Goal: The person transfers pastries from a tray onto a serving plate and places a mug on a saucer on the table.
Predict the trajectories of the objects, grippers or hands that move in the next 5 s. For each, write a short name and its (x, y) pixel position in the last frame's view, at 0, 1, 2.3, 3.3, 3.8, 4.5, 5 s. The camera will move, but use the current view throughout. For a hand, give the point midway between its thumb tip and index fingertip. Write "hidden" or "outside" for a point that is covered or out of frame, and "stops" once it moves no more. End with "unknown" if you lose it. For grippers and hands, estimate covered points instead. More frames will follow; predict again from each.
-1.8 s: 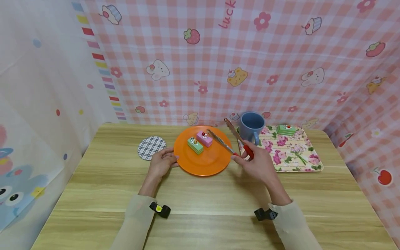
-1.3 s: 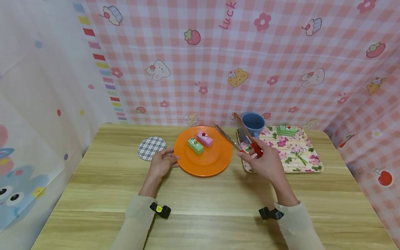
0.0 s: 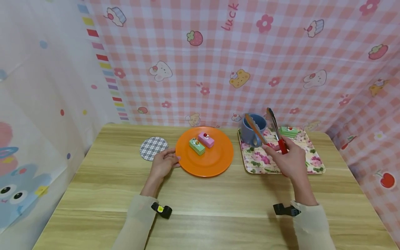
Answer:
metal tongs with red handles: (275, 143) (288, 145) (299, 148) (298, 151) stops
right hand: (267, 139) (280, 140) (294, 143) (295, 148) (293, 151) stops

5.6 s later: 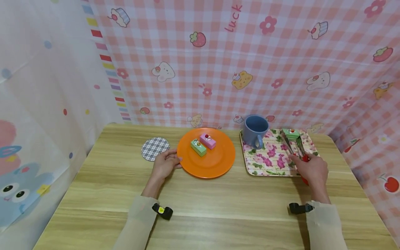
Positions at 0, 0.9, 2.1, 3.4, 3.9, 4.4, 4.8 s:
metal tongs with red handles: (299, 155) (299, 154) (294, 147) (278, 149) (273, 152) (265, 156) (258, 159)
green cake slice: (291, 133) (290, 130) (283, 121) (262, 121) (255, 123) (245, 129) (237, 133)
right hand: (295, 154) (294, 151) (289, 146) (272, 145) (266, 149) (259, 152) (251, 157)

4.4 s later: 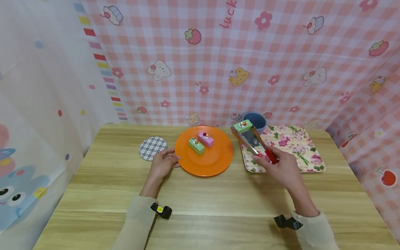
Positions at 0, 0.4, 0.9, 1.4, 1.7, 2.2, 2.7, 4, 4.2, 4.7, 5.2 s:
metal tongs with red handles: (263, 153) (256, 156) (249, 160) (243, 164) (240, 166) (236, 168) (233, 169) (235, 168) (236, 168) (241, 165) (249, 162)
green cake slice: (242, 126) (235, 131) (227, 137) (221, 142) (218, 145) (214, 149) (211, 151) stops
right hand: (256, 149) (249, 154) (242, 159) (237, 165) (234, 165) (231, 170) (227, 171) (230, 168) (230, 169) (235, 165) (242, 159)

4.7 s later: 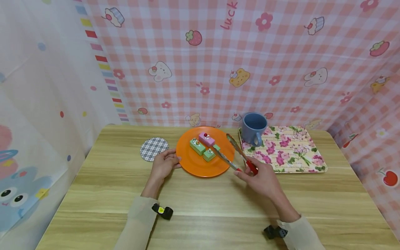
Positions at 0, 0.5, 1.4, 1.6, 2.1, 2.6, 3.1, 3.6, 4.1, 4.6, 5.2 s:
metal tongs with red handles: (242, 165) (250, 163) (276, 156) (282, 156) (292, 160) (299, 167) (304, 174) (305, 177) (304, 179) stops
right hand: (236, 165) (243, 160) (269, 152) (275, 152) (285, 156) (291, 163) (298, 170) (299, 172) (298, 174) (298, 175) (298, 167)

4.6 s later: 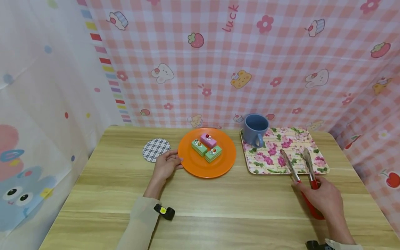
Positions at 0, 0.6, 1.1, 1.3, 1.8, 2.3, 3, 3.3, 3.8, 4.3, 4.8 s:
left hand: (181, 153) (181, 153) (181, 153) (182, 153) (174, 150) (163, 148) (155, 149) stops
right hand: (300, 176) (299, 168) (291, 152) (287, 150) (275, 143) (264, 141) (258, 141) (256, 140) stops

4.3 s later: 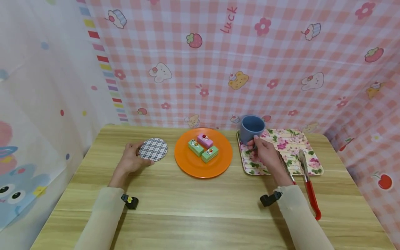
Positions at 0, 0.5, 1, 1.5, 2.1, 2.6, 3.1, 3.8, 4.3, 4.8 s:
blue mug: (251, 130) (251, 130) (252, 129) (246, 128) (236, 127) (227, 127) (214, 128) (197, 131) (186, 132) (172, 134)
right hand: (248, 140) (251, 141) (252, 140) (248, 139) (240, 140) (232, 140) (222, 141) (205, 143) (193, 145) (179, 145)

